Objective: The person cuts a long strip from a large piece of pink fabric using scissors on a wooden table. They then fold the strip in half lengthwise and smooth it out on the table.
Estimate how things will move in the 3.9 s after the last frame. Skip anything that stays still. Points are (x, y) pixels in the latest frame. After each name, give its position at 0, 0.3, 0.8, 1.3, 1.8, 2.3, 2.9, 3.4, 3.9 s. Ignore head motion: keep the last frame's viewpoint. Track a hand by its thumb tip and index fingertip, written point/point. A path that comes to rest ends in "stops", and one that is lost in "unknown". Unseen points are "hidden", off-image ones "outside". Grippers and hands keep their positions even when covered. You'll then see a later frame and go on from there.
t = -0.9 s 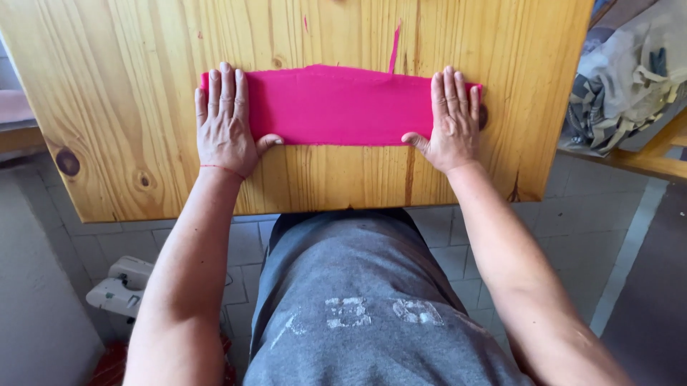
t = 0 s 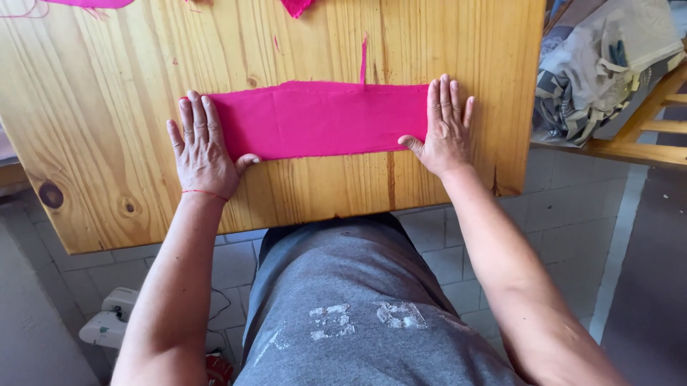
red and black scissors: hidden hidden outside outside outside outside outside (420, 34) (400, 26)
large crumpled pink fabric: (297, 6) (297, 6) (297, 6) outside outside outside outside stops
left hand: (263, 159)/(208, 100) (262, 159)/(208, 100) (256, 164)/(188, 105) (348, 186)/(296, 152) (390, 179)/(341, 147) (417, 230)/(368, 213) (417, 211)/(371, 210) (372, 195)/(340, 198) (166, 147)/(160, 136)
right hand: (392, 143)/(433, 82) (392, 144)/(432, 82) (430, 60)/(461, 7) outside outside outside (504, 55)/(473, 48) (438, 93)/(428, 73) (392, 65)/(393, 29)

